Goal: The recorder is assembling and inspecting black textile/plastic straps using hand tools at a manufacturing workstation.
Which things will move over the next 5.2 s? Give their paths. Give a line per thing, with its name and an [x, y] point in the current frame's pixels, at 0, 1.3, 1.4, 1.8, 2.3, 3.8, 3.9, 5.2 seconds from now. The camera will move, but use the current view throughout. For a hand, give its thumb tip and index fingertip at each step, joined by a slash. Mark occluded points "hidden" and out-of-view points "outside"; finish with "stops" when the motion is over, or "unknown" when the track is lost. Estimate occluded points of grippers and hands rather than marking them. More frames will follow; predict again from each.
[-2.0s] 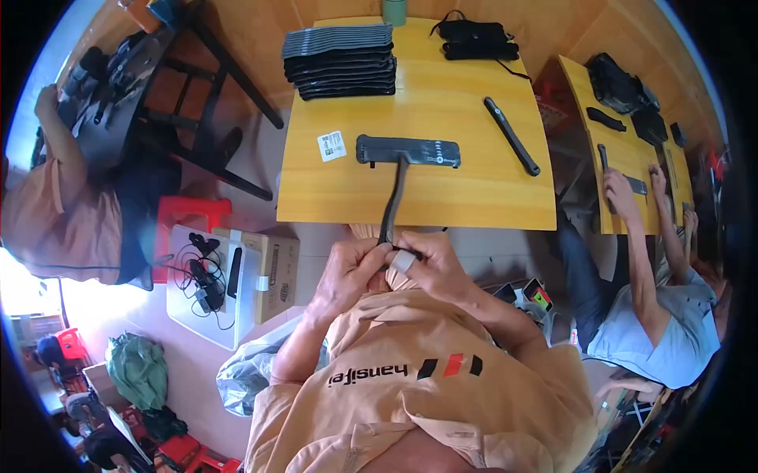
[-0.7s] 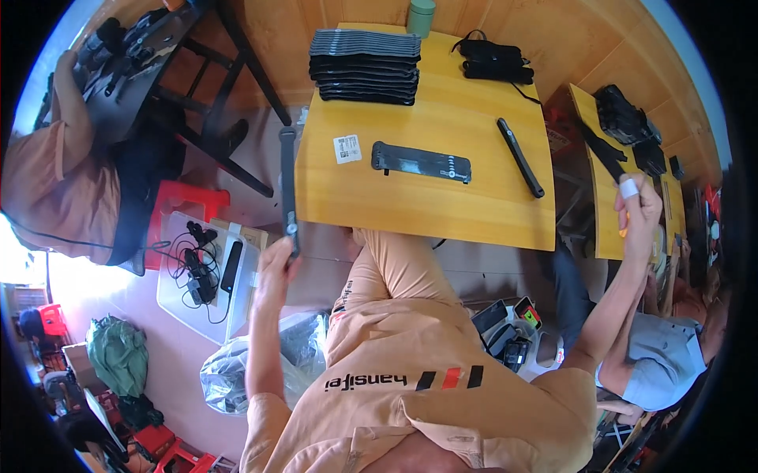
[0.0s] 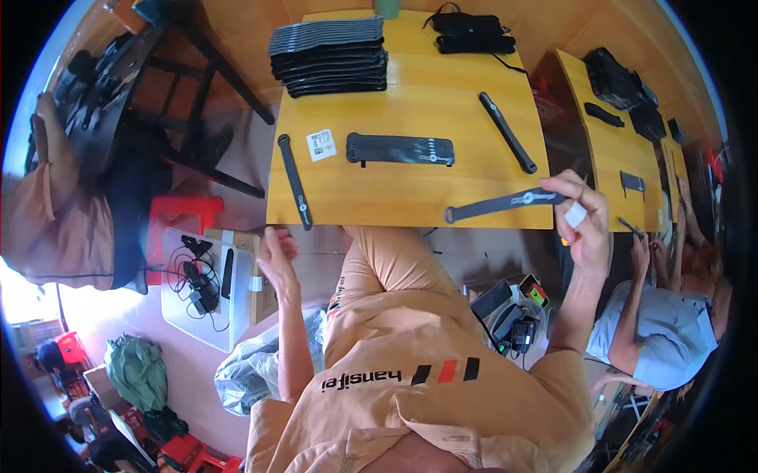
black strap with white logo: [503, 203] [399, 176] [400, 169] [402, 163] stops
small orange-handled knife: [565, 234] [477, 177] [477, 175] [476, 167] [475, 166] [474, 164] [474, 164] [467, 158]
left hand: [271, 227]/[289, 232] [351, 176]/[351, 175] [350, 168]/[350, 169] [352, 162]/[349, 161] [352, 160]/[348, 161] unknown
right hand: [569, 204]/[549, 187] [458, 181]/[454, 175] [457, 175]/[454, 169] [456, 170]/[456, 164] [455, 168]/[456, 165] stops

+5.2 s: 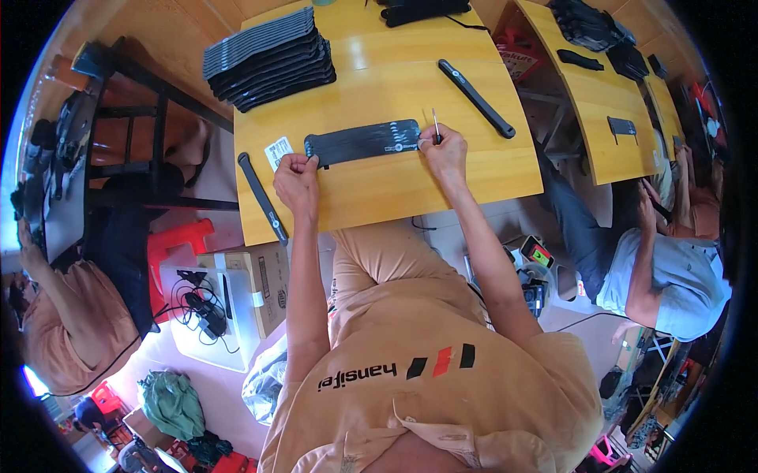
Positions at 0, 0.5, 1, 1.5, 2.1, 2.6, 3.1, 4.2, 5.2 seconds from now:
thin bundle of black straps: [262, 197] [262, 197] [262, 197] [262, 197] [275, 210] [294, 203] [286, 205] [267, 216] [268, 229]
small orange-handled knife: [437, 134] [447, 140] [422, 158] [436, 160] [393, 216] [391, 236] [397, 262] [394, 254] [399, 255]
left hand: [315, 158]/[307, 162] [305, 163]/[298, 164] [403, 181]/[384, 138] [279, 208]/[254, 204] [298, 216]/[296, 210] [321, 219]/[331, 202] [316, 223]/[321, 200] [327, 233]/[315, 205] [329, 236]/[318, 214]
right hand: [426, 141]/[424, 139] [436, 141]/[434, 140] [425, 159]/[418, 140] [435, 156]/[429, 134] [381, 217]/[368, 203] [375, 225]/[354, 224] [388, 255]/[359, 222] [388, 255]/[358, 216] [385, 250]/[359, 219]

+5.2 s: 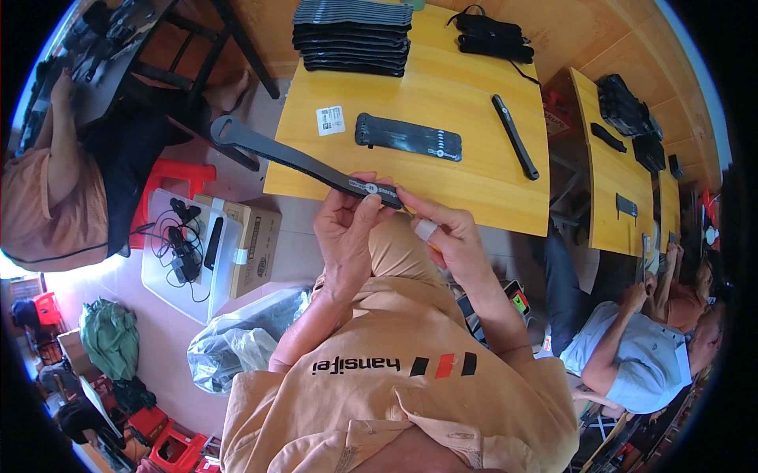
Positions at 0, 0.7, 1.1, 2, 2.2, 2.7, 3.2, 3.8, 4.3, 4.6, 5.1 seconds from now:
thin bundle of black straps: [317, 169] [308, 171] [310, 155] [301, 141] [304, 139] [311, 129] [323, 122] [327, 131] [334, 125] [334, 129] [356, 154]
small orange-handled knife: [428, 236] [416, 215] [409, 212] [413, 251] [411, 254] [405, 237] [409, 231] [425, 255] [412, 238] [426, 269] [431, 223]
left hand: [374, 195]/[368, 174] [371, 189]/[363, 168] [387, 197]/[380, 188] [364, 199]/[366, 223] [363, 196]/[364, 222] [370, 198]/[367, 219] [378, 195]/[370, 217] [378, 204]/[366, 221] [376, 195]/[368, 219] [378, 203]/[364, 230] [373, 202]/[362, 234]
right hand: [416, 228]/[402, 192] [412, 219]/[398, 185] [413, 215]/[392, 183] [399, 229]/[375, 201] [394, 228]/[372, 199] [395, 223]/[376, 192] [399, 223]/[380, 191] [406, 228]/[384, 199] [402, 229]/[381, 192] [407, 241]/[380, 202] [412, 227]/[400, 214]

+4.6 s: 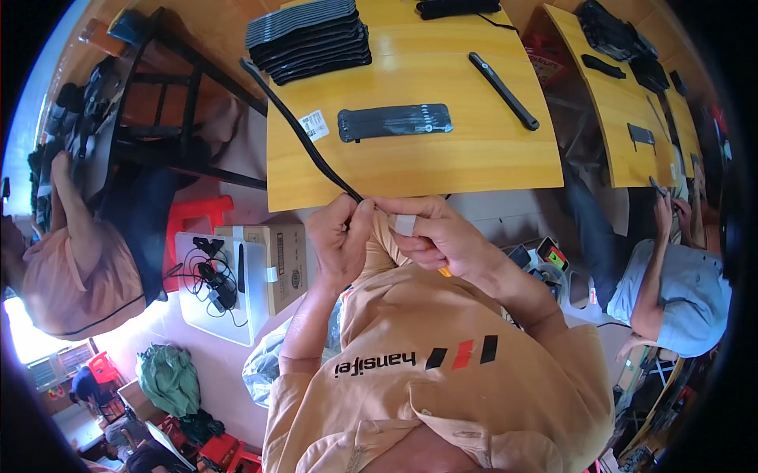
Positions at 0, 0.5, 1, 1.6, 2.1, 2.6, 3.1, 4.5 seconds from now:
thin bundle of black straps: [304, 140] [330, 158] [396, 165] [404, 189] [304, 229] [280, 164] [301, 153] [301, 153]
black strap with white logo: hidden hidden hidden [414, 183] [526, 167] [539, 144] [526, 137] [399, 150]
small orange-handled knife: [431, 254] [423, 206] [434, 249] [434, 232] [584, 228] [577, 221] [570, 177] [485, 152]
left hand: [365, 199]/[359, 229] [359, 200]/[357, 234] [394, 228]/[385, 253] [400, 212]/[386, 244] [228, 248]/[229, 278] [267, 210]/[283, 228] [299, 206]/[331, 228] [342, 154]/[345, 150]
right hand: [405, 229]/[369, 198] [403, 215]/[390, 205] [407, 239]/[409, 251] [415, 212]/[427, 228] [632, 159]/[628, 189] [573, 198]/[581, 211] [555, 165]/[554, 148] [462, 148]/[463, 148]

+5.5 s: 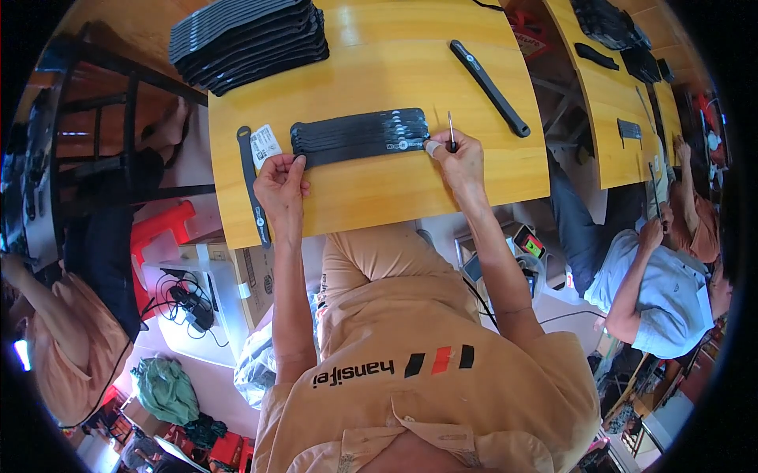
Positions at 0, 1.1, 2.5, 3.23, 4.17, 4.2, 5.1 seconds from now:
thin bundle of black straps: [252, 186] [252, 186] [252, 186] [250, 183] [291, 211] [295, 212] [272, 234]
small orange-handled knife: [452, 141] [450, 140] [444, 133] [487, 151] [386, 267] [390, 269] [399, 282]
left hand: [302, 157]/[297, 160] [301, 155]/[296, 158] [302, 153]/[296, 159] [251, 193]/[242, 188] [321, 237]/[320, 227] [322, 238]/[324, 224] [316, 240]/[322, 219]
right hand: [429, 143]/[431, 147] [427, 142]/[429, 145] [428, 140]/[431, 143] [469, 142]/[466, 139] [353, 255]/[353, 244] [357, 254]/[357, 243] [405, 279]/[373, 237]

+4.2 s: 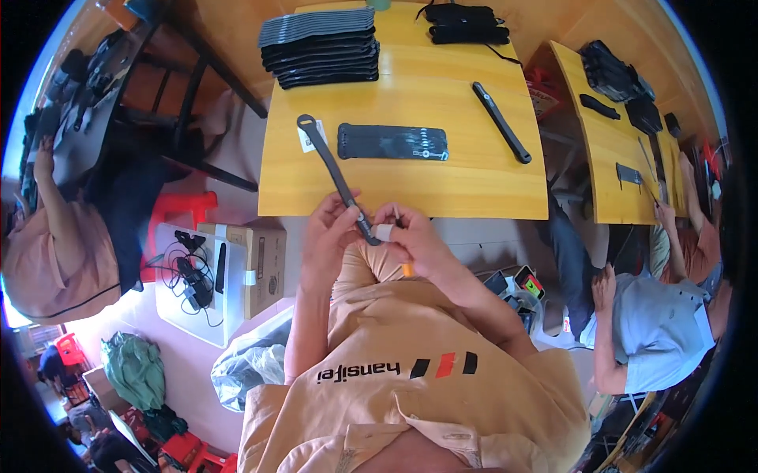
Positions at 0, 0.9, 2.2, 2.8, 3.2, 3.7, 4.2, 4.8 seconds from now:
thin bundle of black straps: [336, 177] [323, 174] [316, 171] [312, 174] [312, 178] [336, 147] [323, 157] [314, 145]
small orange-handled knife: [403, 248] [412, 244] [416, 240] [416, 241] [425, 252] [413, 233] [420, 254] [417, 264]
left hand: [352, 206]/[354, 199] [353, 191]/[359, 182] [361, 195]/[360, 182] [363, 198]/[360, 183] [367, 200]/[362, 184] [383, 208]/[382, 202] [386, 218]/[386, 229] [370, 211]/[370, 228]
right hand: [377, 230]/[378, 221] [417, 245]/[397, 200] [415, 247]/[392, 204] [415, 247]/[393, 203] [415, 242]/[394, 205] [411, 233]/[393, 201] [412, 242]/[388, 215] [404, 251]/[376, 206]

